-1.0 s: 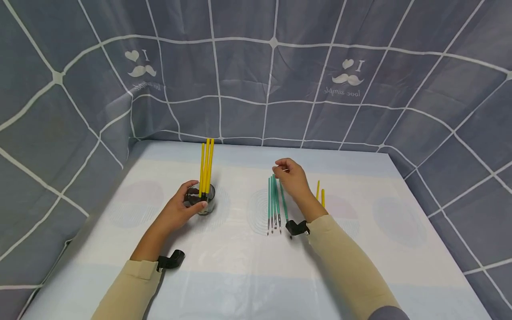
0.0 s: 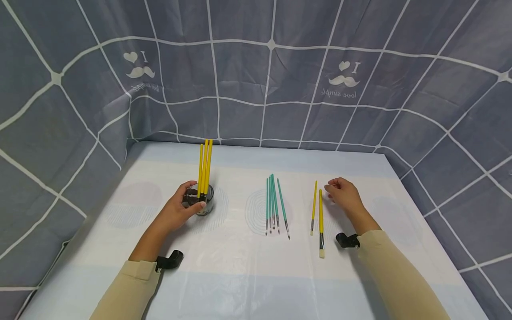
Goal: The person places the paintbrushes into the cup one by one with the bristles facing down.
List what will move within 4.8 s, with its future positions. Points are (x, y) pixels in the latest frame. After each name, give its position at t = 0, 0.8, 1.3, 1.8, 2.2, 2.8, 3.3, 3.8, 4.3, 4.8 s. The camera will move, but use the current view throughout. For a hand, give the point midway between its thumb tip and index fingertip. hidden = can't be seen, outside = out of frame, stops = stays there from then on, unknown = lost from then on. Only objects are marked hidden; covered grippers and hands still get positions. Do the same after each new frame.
thick yellow paintbrush: (321, 222) (321, 222) (326, 223) (326, 221) (329, 221) (327, 215) (315, 205) (296, 197) (281, 195) (260, 188)
right hand: (324, 185) (320, 200) (320, 201) (319, 200) (322, 199) (320, 192) (307, 181) (287, 173) (272, 169) (255, 162)

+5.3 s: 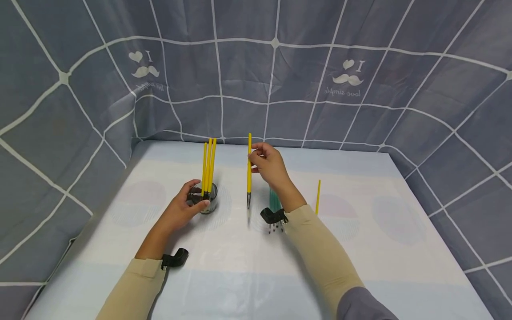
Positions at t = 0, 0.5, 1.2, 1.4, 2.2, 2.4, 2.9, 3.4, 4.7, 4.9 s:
thick yellow paintbrush: (249, 174) (241, 167) (230, 156) (225, 156) (215, 171) stops
right hand: (246, 151) (240, 144) (232, 134) (228, 134) (214, 152) (213, 155) (210, 160) (225, 163) (302, 181) (312, 185)

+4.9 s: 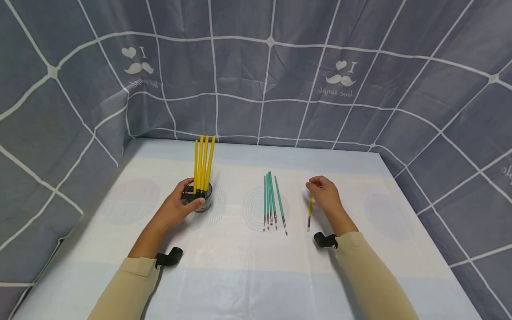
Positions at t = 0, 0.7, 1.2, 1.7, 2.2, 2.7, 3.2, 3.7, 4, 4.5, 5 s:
thin yellow paintbrush: (310, 205) (310, 205) (310, 205) (315, 204) (314, 201) (301, 188) (280, 181) (264, 176) (259, 171) (245, 164) (227, 162)
right hand: (306, 183) (310, 193) (309, 196) (312, 196) (309, 192) (296, 180) (276, 173) (260, 168) (255, 164) (241, 157) (224, 155)

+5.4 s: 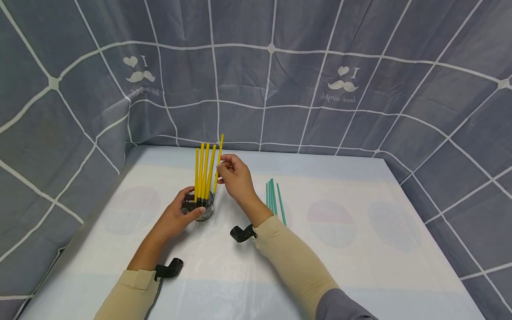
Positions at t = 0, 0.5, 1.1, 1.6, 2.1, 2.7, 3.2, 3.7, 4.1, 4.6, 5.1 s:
thin yellow paintbrush: (218, 168) (219, 163) (214, 174) (208, 179) stops
right hand: (215, 162) (216, 157) (212, 167) (206, 176) (212, 177) (244, 174) (269, 180) (278, 194) (277, 198) (278, 197) (279, 193)

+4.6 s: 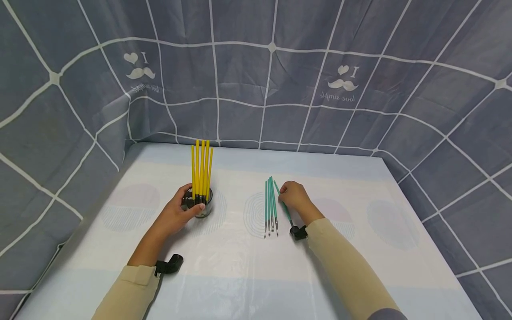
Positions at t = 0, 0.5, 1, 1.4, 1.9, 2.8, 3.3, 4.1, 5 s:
teal paintbrush: (285, 208) (285, 205) (279, 199) (273, 195) (262, 192) (238, 179) (228, 168) (219, 161) (208, 179)
right hand: (278, 195) (278, 191) (273, 184) (269, 180) (259, 175) (237, 160) (229, 151) (219, 147) (205, 171)

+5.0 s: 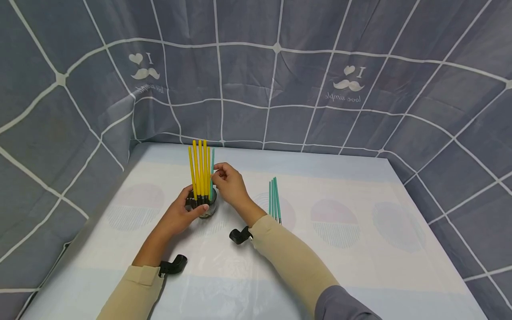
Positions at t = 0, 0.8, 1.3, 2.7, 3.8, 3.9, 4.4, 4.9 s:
teal paintbrush: (278, 206) (278, 206) (278, 206) (281, 208) (281, 201) (280, 200) (272, 191) (262, 183)
right hand: (209, 172) (236, 173) (260, 177) (273, 192) (273, 186) (272, 184) (267, 176) (256, 166)

